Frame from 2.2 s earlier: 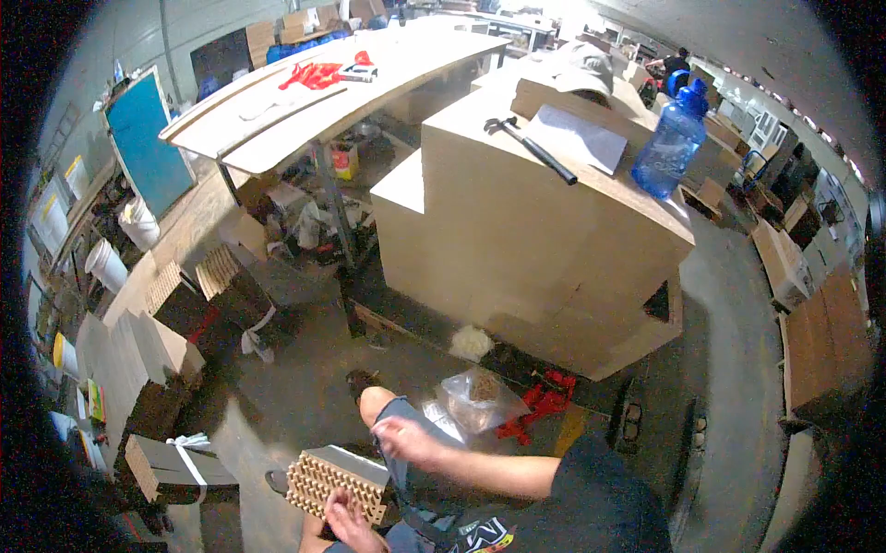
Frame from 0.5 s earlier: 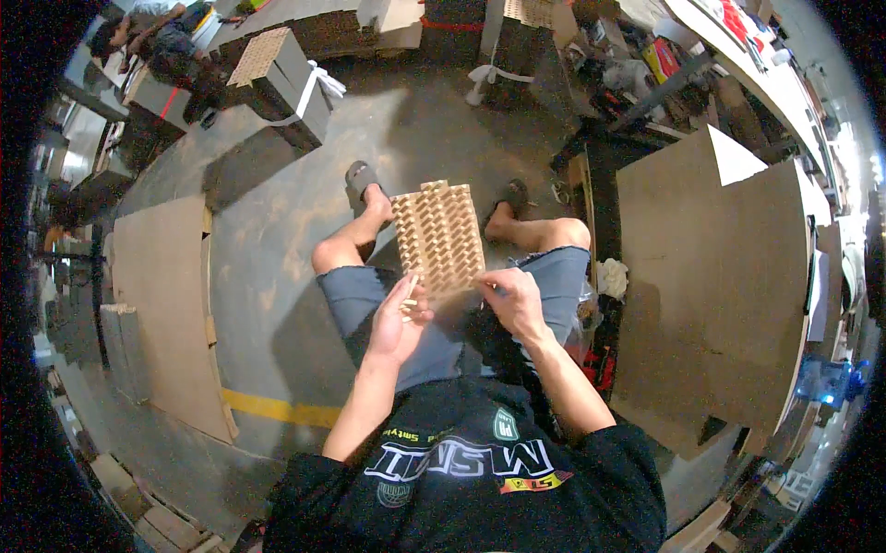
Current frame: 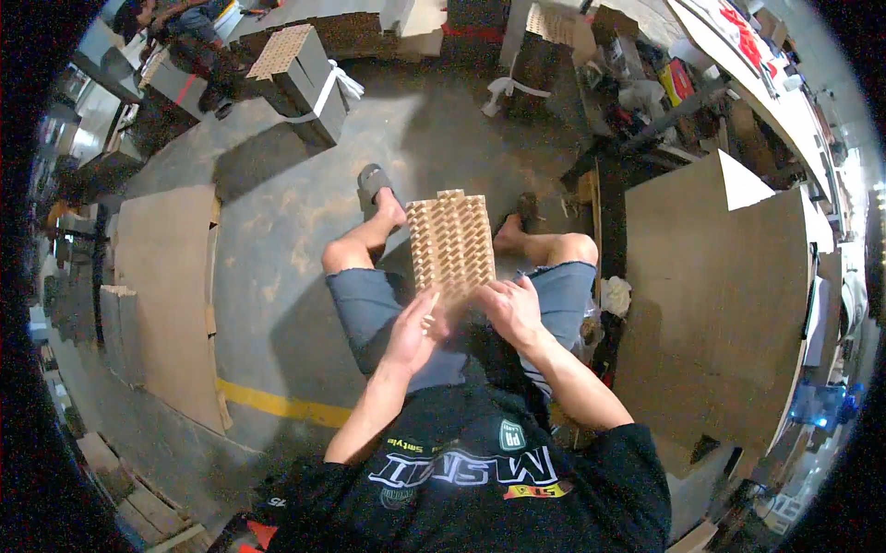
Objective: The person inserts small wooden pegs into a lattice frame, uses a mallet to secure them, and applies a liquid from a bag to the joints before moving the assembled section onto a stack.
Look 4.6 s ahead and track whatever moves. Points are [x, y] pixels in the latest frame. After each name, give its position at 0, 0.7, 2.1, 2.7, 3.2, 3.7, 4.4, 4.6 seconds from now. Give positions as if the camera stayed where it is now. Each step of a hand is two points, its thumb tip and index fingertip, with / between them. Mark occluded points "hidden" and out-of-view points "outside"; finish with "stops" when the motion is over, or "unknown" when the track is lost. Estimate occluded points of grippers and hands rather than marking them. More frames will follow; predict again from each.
handful of small wooden pegs: [429, 321] [451, 323] [437, 336] [440, 335] [441, 335] [442, 335] [445, 328] [440, 319]
left hand: [426, 296]/[439, 287] [448, 306]/[456, 303] [432, 312]/[448, 304] [438, 310]/[452, 310] [440, 302]/[465, 306] [433, 307]/[446, 316] [431, 301]/[451, 303] [431, 300]/[447, 299]
right hand: [486, 301]/[483, 295] [475, 303]/[480, 297] [483, 298]/[486, 290] [470, 300]/[469, 296] [447, 335]/[449, 320] [470, 297]/[473, 291] [456, 297]/[459, 293] [456, 317]/[456, 307]

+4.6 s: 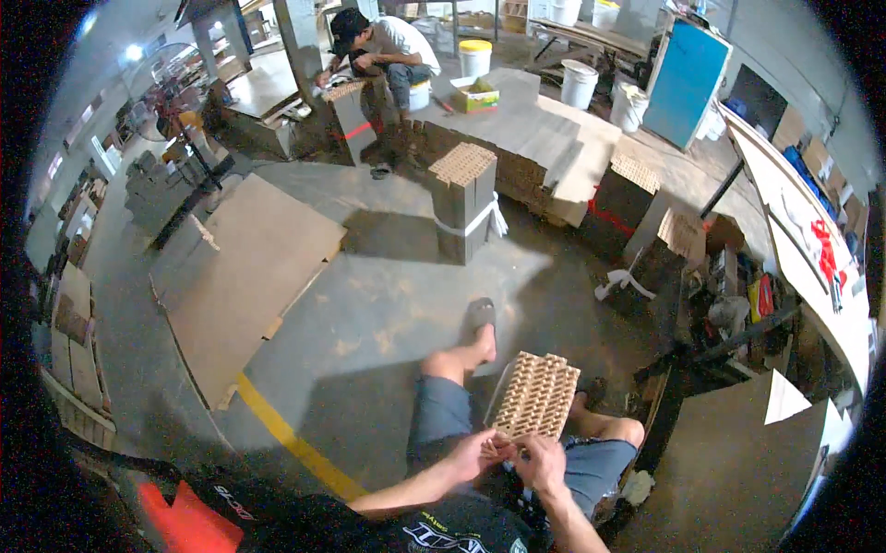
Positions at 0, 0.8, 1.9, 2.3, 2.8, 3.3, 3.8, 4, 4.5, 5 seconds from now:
handful of small wooden pegs: [493, 448] hidden hidden hidden hidden hidden hidden hidden [488, 462] [513, 454]
left hand: [494, 430]/[507, 435] [496, 430]/[510, 433] [481, 428]/[497, 425] [485, 433]/[501, 430] [479, 432]/[497, 431] [478, 430]/[493, 435] [495, 444]/[512, 458] [498, 445]/[514, 457] [490, 437]/[509, 446] [492, 437]/[510, 445]
right hand: [510, 451]/[514, 443] [513, 445]/[513, 439] [509, 430]/[510, 423] [494, 447]/[495, 438] [506, 426]/[504, 421] [501, 432]/[502, 423] [507, 453]/[509, 452] [512, 452]/[517, 450] [532, 448]/[535, 445] [525, 450]/[528, 449]

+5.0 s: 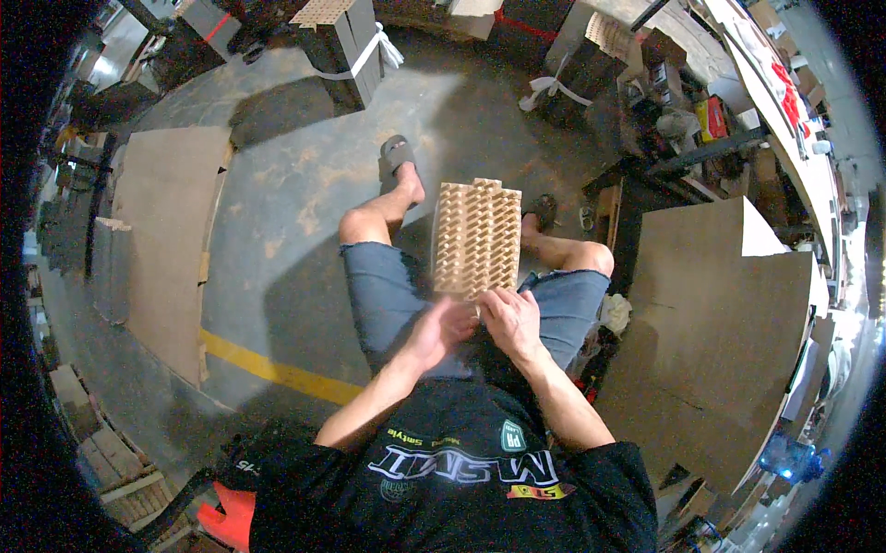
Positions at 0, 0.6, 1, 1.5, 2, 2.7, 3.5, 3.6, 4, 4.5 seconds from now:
handful of small wooden pegs: hidden hidden hidden hidden hidden hidden hidden [546, 335] [583, 326] [473, 296]
left hand: [445, 296]/[469, 300] [445, 295]/[480, 303] [435, 290]/[468, 302] [433, 289]/[469, 298] [435, 293]/[464, 306] [469, 323]/[469, 324] [455, 309]/[448, 319] [453, 307]/[446, 318] [464, 300]/[470, 302] [442, 257]/[462, 263]
right hand: [486, 304]/[488, 302] [467, 331]/[466, 320] [477, 304]/[482, 295] [477, 306]/[479, 304] [511, 311]/[512, 302] [569, 337]/[568, 335] [543, 336]/[543, 339] [551, 333]/[551, 337] [585, 323]/[583, 318] [472, 310]/[470, 290]

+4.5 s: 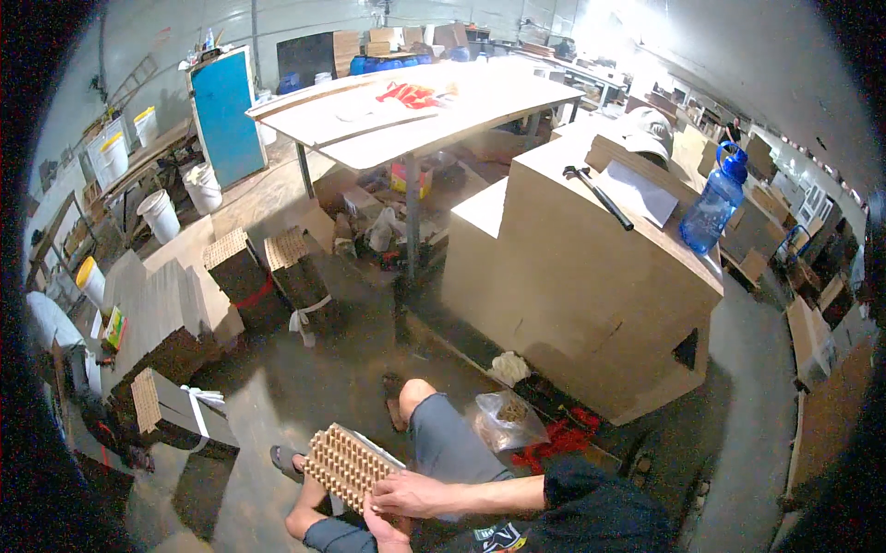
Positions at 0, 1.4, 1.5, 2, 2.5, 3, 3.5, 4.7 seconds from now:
bundle of boards studded with wooden pegs: [352, 469] [352, 469] [352, 469] [352, 469] [352, 469] [352, 469] [349, 467] [348, 501]
left hand: [363, 494]/[376, 484] [378, 520]/[382, 513] [375, 523]/[378, 514] [374, 523]/[377, 507] [360, 533]/[371, 518] [356, 532]/[368, 515] [381, 483]/[368, 475] [362, 497]/[334, 480]
right hand: [386, 510]/[372, 502] [382, 508]/[376, 506] [382, 509]/[374, 507] [388, 528]/[388, 525] [377, 511]/[371, 509] [382, 511]/[378, 511] [430, 447]/[434, 459] [547, 422]/[549, 419]

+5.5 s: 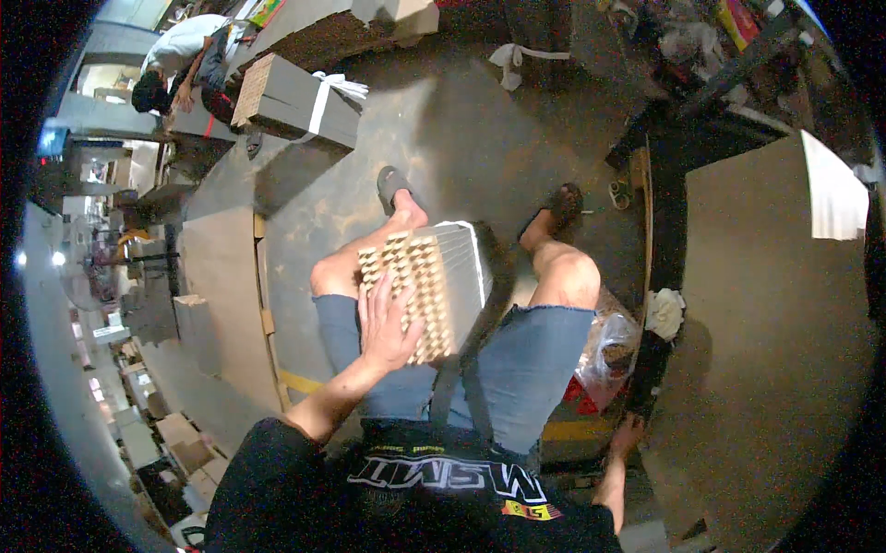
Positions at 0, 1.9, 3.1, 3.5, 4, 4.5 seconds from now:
bundle of boards studded with wooden pegs: [413, 296] [445, 280] stops
small metal hammer: hidden [482, 347] [492, 325] [478, 319] [473, 316] [472, 299]
left hand: [416, 321]/[407, 287] [432, 301]/[415, 266] [420, 295]/[412, 266] stops
right hand: [637, 411]/[643, 408] [486, 371]/[493, 368] [482, 352]/[492, 342] [478, 340]/[493, 332] [464, 335]/[482, 326] [463, 329]/[480, 323]

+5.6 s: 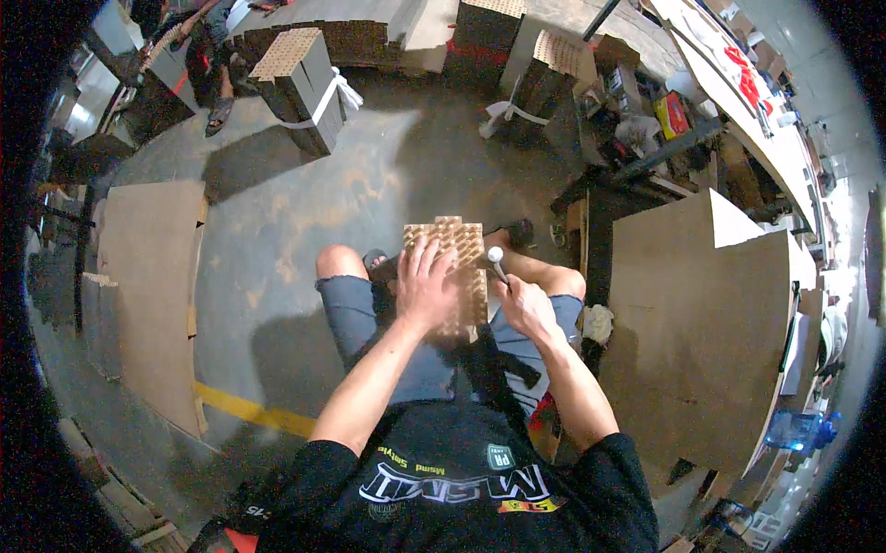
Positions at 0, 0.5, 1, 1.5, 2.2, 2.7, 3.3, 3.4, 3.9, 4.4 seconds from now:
small metal hammer: [498, 267] [492, 262] [511, 244] [480, 244] [501, 227] [493, 227] [486, 224] [483, 221] [491, 214] [468, 210]
right hand: [499, 284]/[505, 285] [491, 278]/[497, 276] [500, 262]/[507, 263] [486, 265]/[495, 263] [494, 249]/[502, 247] [492, 245]/[500, 245] [484, 238]/[492, 239] [485, 236]/[492, 243] [492, 233]/[499, 237] [471, 235]/[479, 232]

